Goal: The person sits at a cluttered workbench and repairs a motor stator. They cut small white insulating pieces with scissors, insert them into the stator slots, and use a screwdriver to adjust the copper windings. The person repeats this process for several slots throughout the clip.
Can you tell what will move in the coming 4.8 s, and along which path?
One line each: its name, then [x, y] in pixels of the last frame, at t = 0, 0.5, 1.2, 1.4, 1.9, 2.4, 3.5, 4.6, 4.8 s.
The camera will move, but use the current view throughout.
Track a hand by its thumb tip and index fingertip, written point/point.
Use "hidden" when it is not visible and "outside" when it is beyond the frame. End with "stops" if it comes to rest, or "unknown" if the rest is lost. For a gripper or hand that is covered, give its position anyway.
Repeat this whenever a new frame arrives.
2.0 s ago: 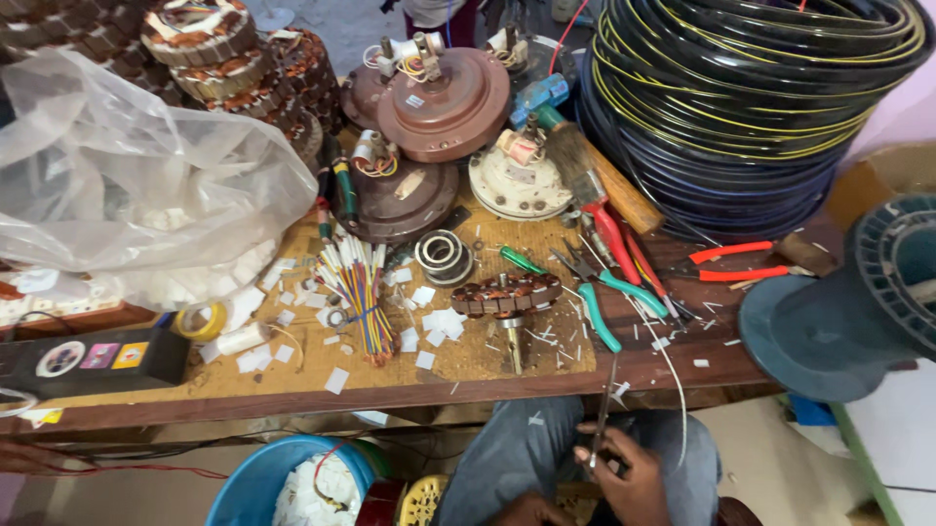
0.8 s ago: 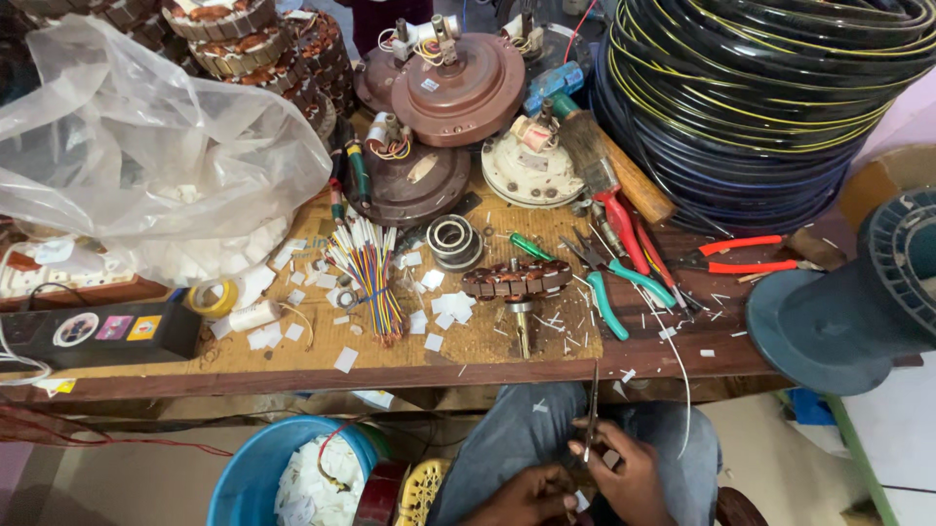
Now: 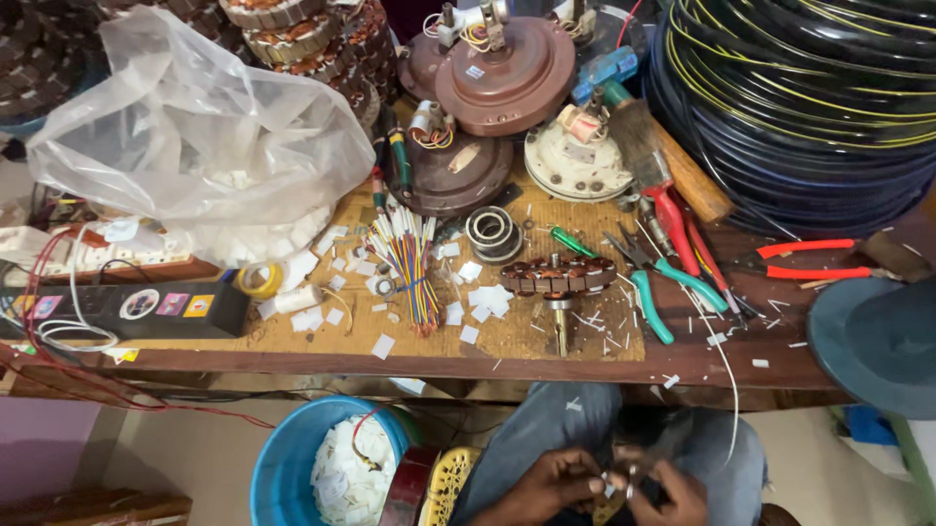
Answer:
steel scissors: [648, 459] [645, 466] [640, 478] [638, 482] [687, 415] [675, 396] [803, 377] [613, 399] [614, 396]
small white insulating piece: [607, 487] [610, 486] [615, 486] [617, 485] [591, 422] [601, 362] [665, 387] [601, 341] [597, 344]
left hand: [599, 481]/[600, 482] [602, 490]/[602, 488] [609, 483]/[604, 479] [611, 484]/[612, 482] [582, 432]/[588, 412] [594, 366]/[602, 353] [644, 386]/[651, 383] [594, 338]/[592, 332] [592, 338]/[589, 333]
right hand: [622, 477]/[627, 450] [610, 471]/[621, 453] [611, 481]/[628, 462] [634, 481]/[640, 462] [640, 460]/[645, 430] [641, 447]/[642, 424] [685, 394]/[702, 376] [610, 494]/[587, 439] [617, 501]/[595, 442]

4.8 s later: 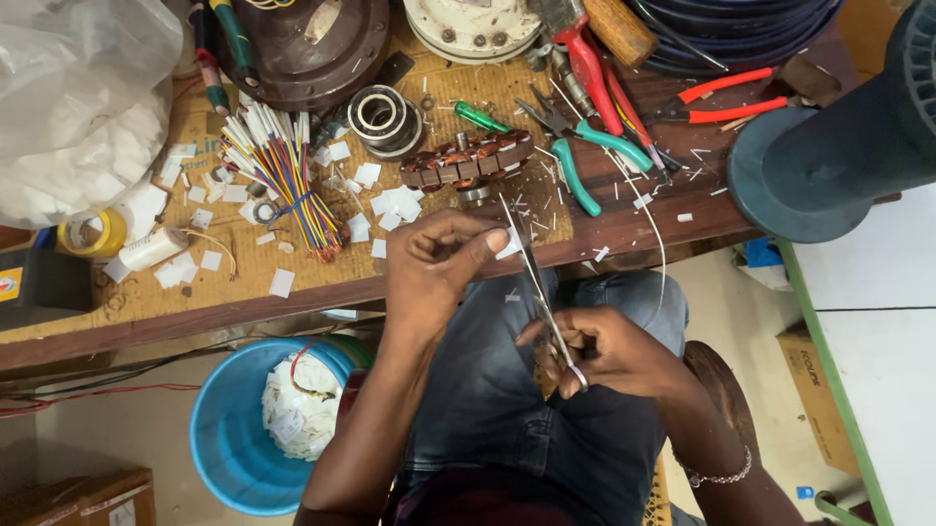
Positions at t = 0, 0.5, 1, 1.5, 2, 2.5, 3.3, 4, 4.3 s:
steel scissors: [535, 292] [537, 292] [534, 292] [729, 170] [602, 127] [550, 114] stops
small white insulating piece: [507, 244] [507, 245] [501, 246] [471, 207] [501, 218] [561, 268] [616, 288] [430, 99] [429, 90]
left hand: [501, 239]/[497, 233] [498, 242]/[496, 237] [494, 242]/[489, 239] [460, 215]/[472, 207] [488, 222]/[490, 204] [543, 262]/[554, 252] [442, 222]/[457, 171] [446, 228]/[473, 187] [435, 221]/[430, 183]
right hand: [551, 400]/[522, 344] [549, 406]/[519, 345] [546, 388]/[527, 353] [652, 276]/[641, 241] [634, 183]/[661, 156] [573, 265]/[541, 240] [622, 290]/[623, 276] [434, 93]/[420, 82] [432, 84]/[418, 73]

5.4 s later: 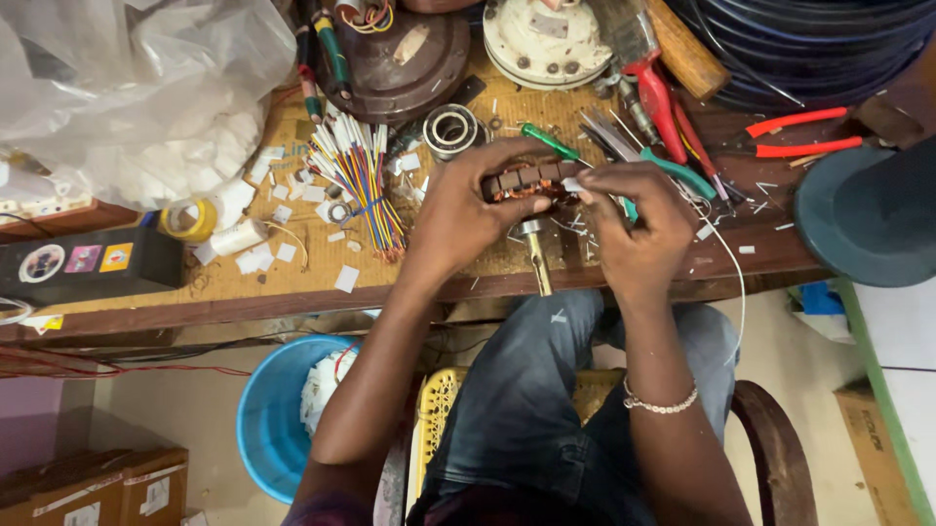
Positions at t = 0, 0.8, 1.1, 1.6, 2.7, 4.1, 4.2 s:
small white insulating piece: [572, 184] [568, 176] [556, 178] [557, 188] [593, 191] hidden hidden
copper-wound motor stator with shaft: [526, 180] [532, 177] [532, 180] [531, 182] [554, 201] [545, 187] [550, 185]
left hand: [550, 208]/[549, 147] [558, 197]/[563, 151] [556, 195]/[562, 138] [544, 195]/[543, 156] [581, 202]/[565, 176] [565, 205]/[557, 168] [568, 204]/[567, 156]
right hand: [587, 189]/[595, 182] [588, 177]/[592, 174] [584, 181]/[578, 176] [583, 189]/[576, 182] [622, 222]/[598, 196] [595, 196]/[581, 184] [590, 196]/[578, 186]

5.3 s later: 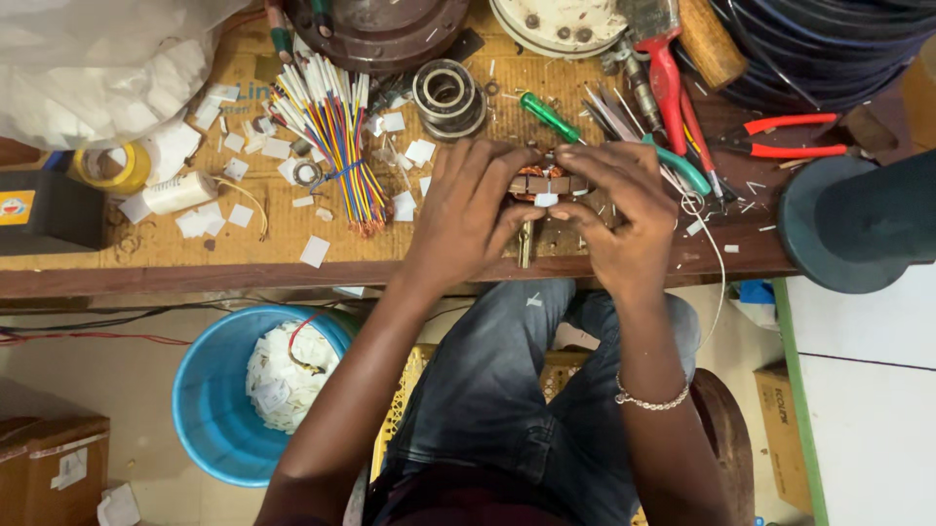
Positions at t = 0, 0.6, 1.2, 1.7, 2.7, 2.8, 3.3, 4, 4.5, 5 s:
small white insulating piece: [546, 200] [550, 201] [551, 202] [553, 203] [550, 193] [551, 192] [554, 182] hidden hidden hidden
left hand: [541, 211]/[527, 150] [546, 209]/[531, 151] [548, 206]/[530, 155] [553, 203]/[531, 158] [550, 198]/[529, 155] [549, 198]/[528, 154] [548, 200]/[529, 158] [554, 218]/[553, 168] [545, 215]/[548, 165] [530, 221]/[534, 160]
right hand: [545, 210]/[567, 153] [552, 205]/[570, 156] [554, 203]/[574, 158] [556, 199]/[578, 160] [556, 200]/[565, 159] [559, 199]/[566, 156] [566, 203]/[571, 161] [565, 209]/[583, 161] [570, 209]/[604, 162] [592, 140]/[595, 109]

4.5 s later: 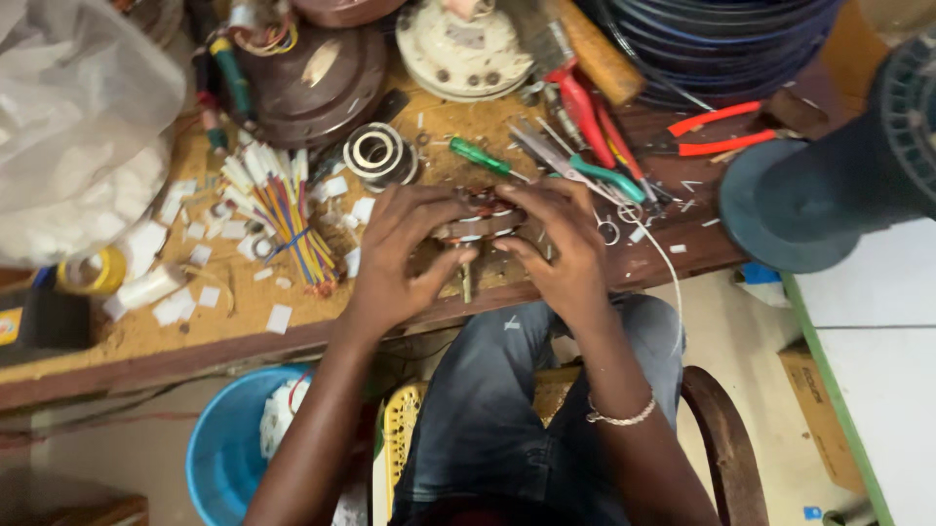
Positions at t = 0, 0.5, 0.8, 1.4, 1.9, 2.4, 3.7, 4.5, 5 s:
copper-wound motor stator with shaft: [477, 225] [454, 224] [450, 225] [447, 225] [450, 227] [456, 222] [456, 222] [454, 218] [453, 228]
green-handled screwdriver: [490, 161] [481, 157] [532, 94] [551, 198] [538, 191] [558, 168] [549, 246] [580, 260] [502, 257]
left hand: [474, 251]/[461, 207] [462, 259]/[450, 205] [462, 252]/[444, 201] [465, 248]/[450, 195] [469, 248]/[464, 200] [479, 246]/[469, 194] [484, 237]/[474, 191] [453, 241]/[451, 200] [463, 239]/[467, 189]
right hand: [504, 238]/[518, 192] [516, 169]/[512, 142] [523, 133]/[521, 96] [531, 208]/[550, 159] [497, 206]/[505, 167] [529, 189]/[533, 170] [530, 241]/[543, 224] [583, 241]/[594, 219] [510, 233]/[519, 211]

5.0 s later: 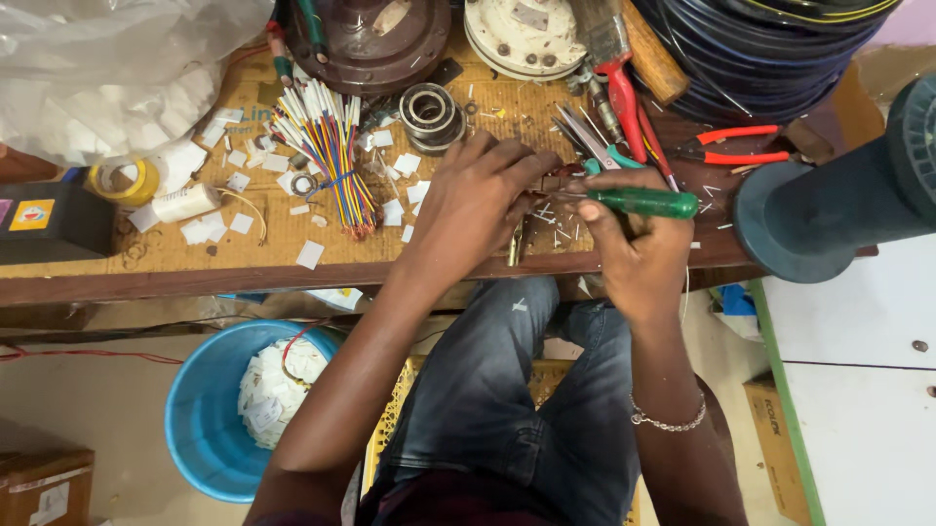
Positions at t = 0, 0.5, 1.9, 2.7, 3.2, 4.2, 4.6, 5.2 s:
copper-wound motor stator with shaft: [524, 190] [525, 187] [523, 180] [523, 177] [525, 193] [494, 149] [527, 187] [537, 195]
green-handled screwdriver: [622, 200] [622, 208] [593, 224] [528, 139] stops
left hand: [528, 204]/[549, 155] [526, 207]/[549, 157] [524, 200]/[528, 160] [532, 201]/[523, 160] [530, 222]/[522, 167] [526, 175]/[464, 153] [516, 211]/[518, 162] [540, 221]/[548, 164]
right hand: [584, 202]/[595, 183] [584, 207]/[596, 198] [554, 229]/[573, 219] [607, 123]/[609, 105] [548, 208]/[564, 161] [567, 224]/[569, 201] [564, 218]/[574, 178] [545, 230]/[569, 193]

